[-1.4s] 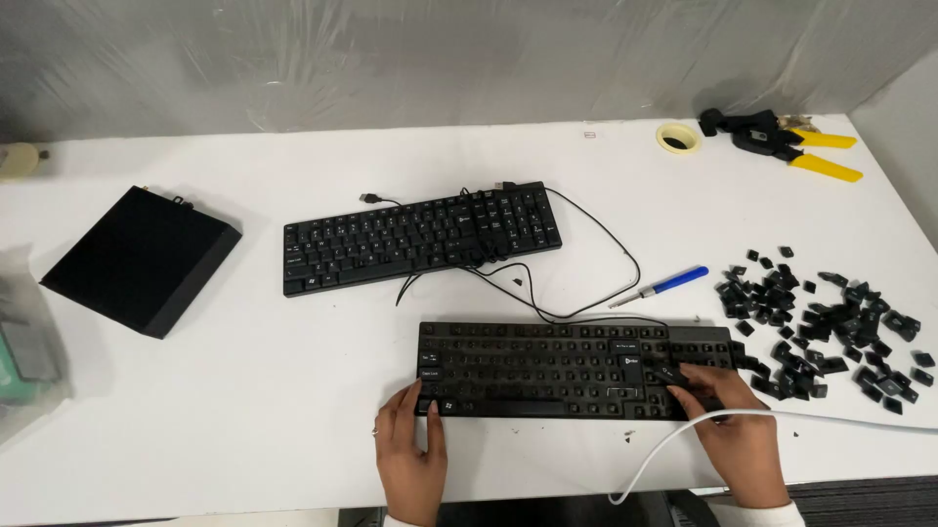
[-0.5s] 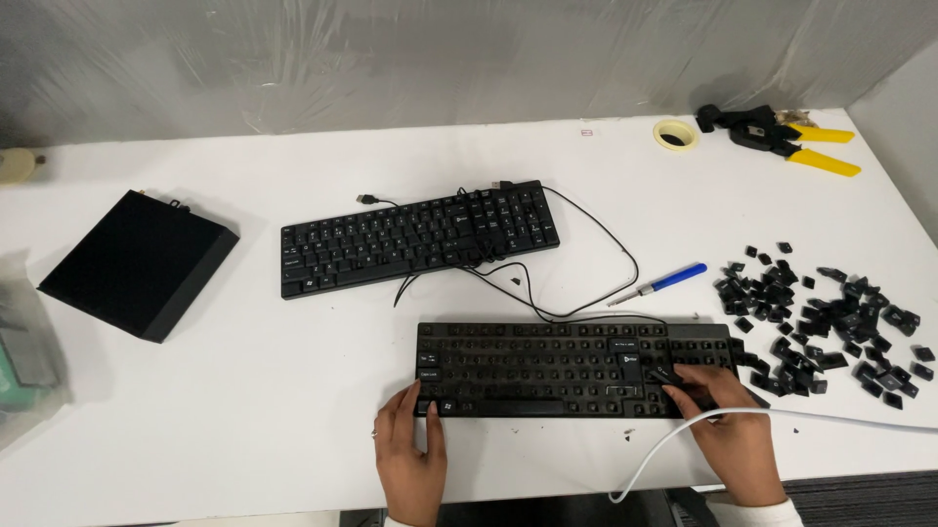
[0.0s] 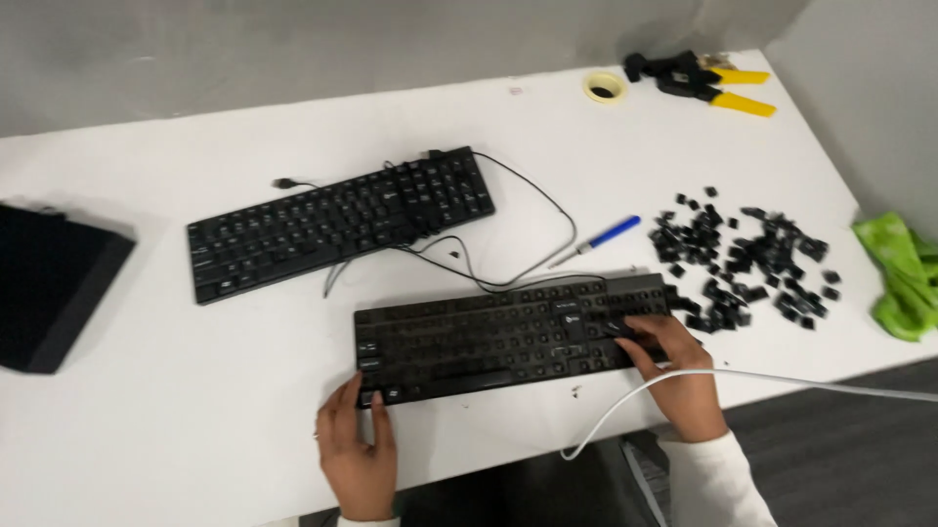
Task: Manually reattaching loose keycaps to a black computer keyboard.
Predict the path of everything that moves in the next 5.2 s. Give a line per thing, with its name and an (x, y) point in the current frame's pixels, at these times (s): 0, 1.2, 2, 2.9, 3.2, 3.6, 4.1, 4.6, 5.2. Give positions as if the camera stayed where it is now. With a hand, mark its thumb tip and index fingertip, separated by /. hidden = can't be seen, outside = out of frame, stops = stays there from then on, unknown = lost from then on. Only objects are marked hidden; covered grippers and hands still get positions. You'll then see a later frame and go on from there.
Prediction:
wide black Shift keycap: (621, 329) (581, 351) (579, 353) (601, 340) (580, 347) (573, 355) (577, 351) stops
right hand: (626, 345)/(637, 319) (579, 368)/(576, 354) (579, 375)/(576, 362) (600, 360)/(606, 346) (576, 367)/(579, 355) (577, 372)/(573, 360) (586, 372)/(570, 356) (599, 368)/(578, 353) (583, 363)/(580, 344)

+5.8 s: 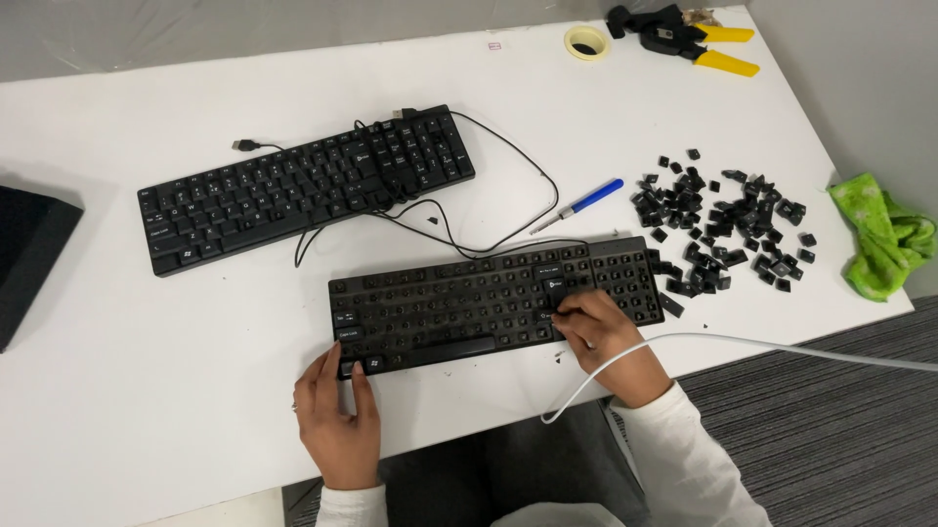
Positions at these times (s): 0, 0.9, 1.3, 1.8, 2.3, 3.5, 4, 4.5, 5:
right hand: (558, 330)/(554, 318) (545, 323)/(549, 297) (561, 319)/(553, 303) (562, 310)/(576, 308) (561, 310)/(570, 305) (602, 324)/(577, 309) (729, 309)/(716, 291) (726, 307)/(733, 295) (666, 314)/(680, 298)

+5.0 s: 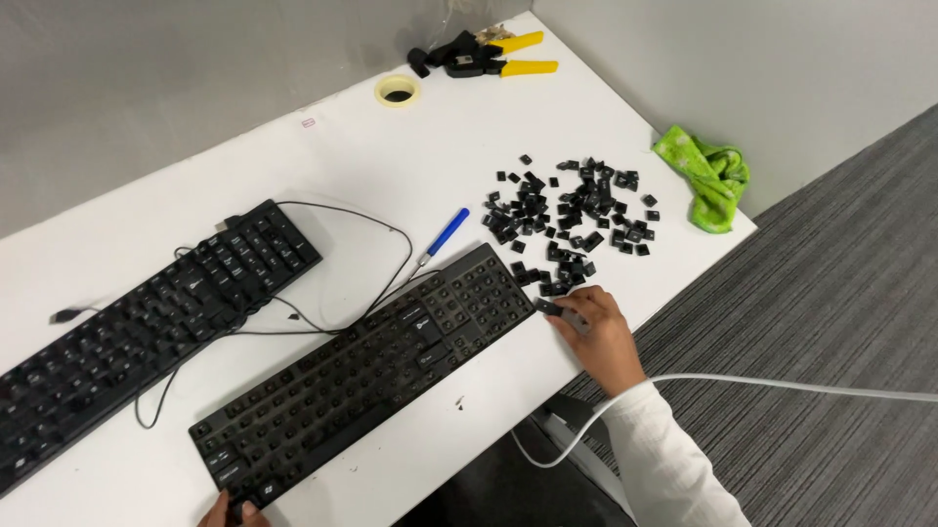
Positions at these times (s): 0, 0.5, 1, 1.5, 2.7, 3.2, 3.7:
oblong black keycap: (548, 307) (553, 303) (552, 294) (558, 290) (538, 278) (533, 285) (536, 305)
right hand: (551, 320)/(558, 301) (556, 315)/(562, 294) (553, 298)/(564, 287) (563, 295)/(570, 288) (540, 289)/(550, 276) (521, 285)/(526, 272) (521, 292)/(525, 281)

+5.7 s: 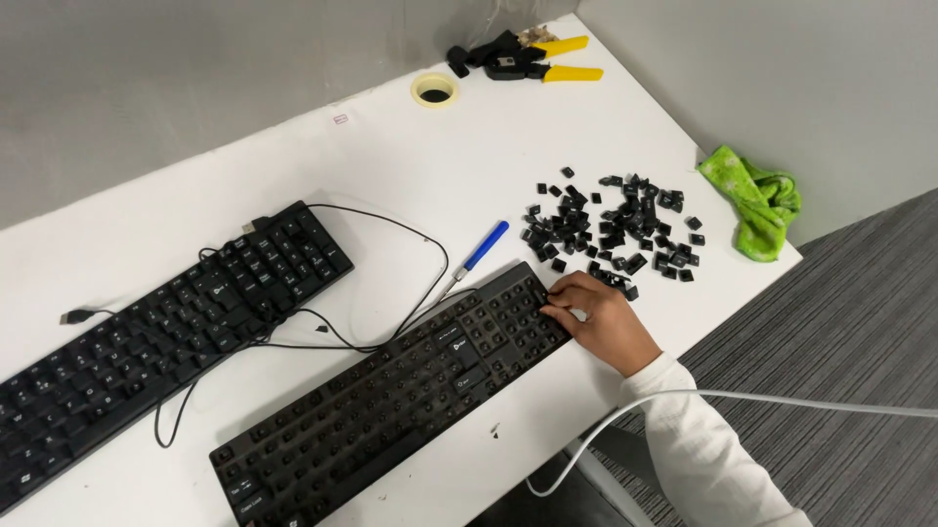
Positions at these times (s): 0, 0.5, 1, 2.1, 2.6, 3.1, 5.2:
oblong black keycap: (548, 300) (550, 298) (554, 284) (548, 337) (548, 286) (542, 287) hidden
right hand: (544, 315)/(549, 302) (534, 308)/(541, 290) (562, 292)/(566, 285) (542, 350)/(540, 327) (552, 292)/(552, 278) (549, 299)/(547, 287) (581, 265)/(594, 253)

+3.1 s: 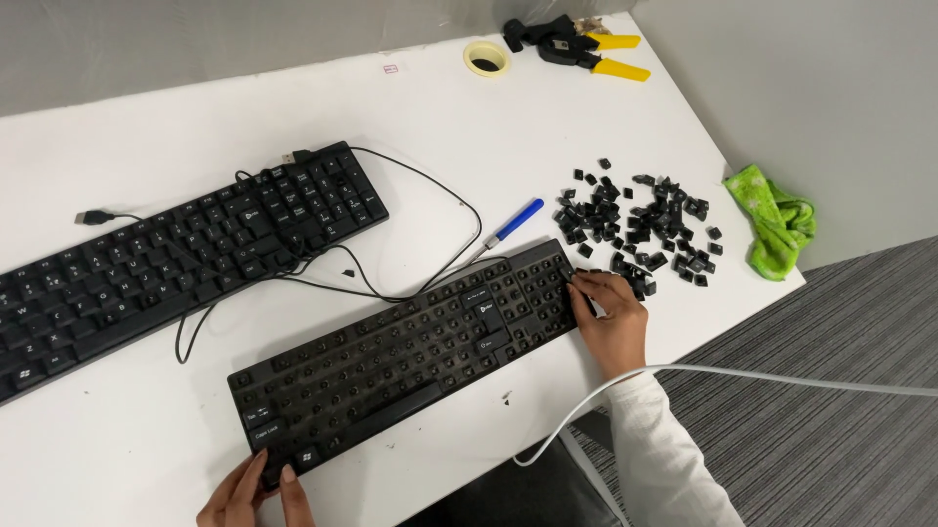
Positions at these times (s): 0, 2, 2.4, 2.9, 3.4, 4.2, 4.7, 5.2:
black keycap: hidden (614, 264) (584, 249) (561, 252) (556, 252) (559, 246) (567, 261) (560, 261)
right hand: (573, 288)/(573, 276) (603, 263)/(617, 255) (586, 253)/(592, 255) (564, 252)/(562, 241) (559, 263)/(555, 246) (559, 254)/(557, 239) (570, 253)/(562, 239) (555, 261)/(561, 248)

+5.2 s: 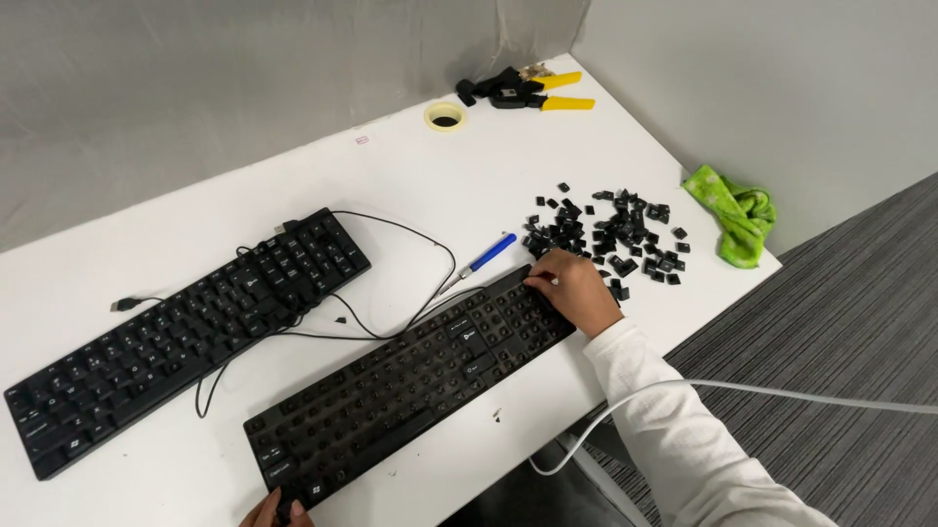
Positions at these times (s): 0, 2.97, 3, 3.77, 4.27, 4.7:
long black Shift keycap: hidden hidden hidden (652, 230) (609, 230) (422, 465)
right hand: (529, 284)/(533, 270) (606, 260)/(602, 248) (617, 256)/(614, 244) (640, 235)/(652, 217) (621, 239)/(624, 231) (447, 452)/(438, 436)

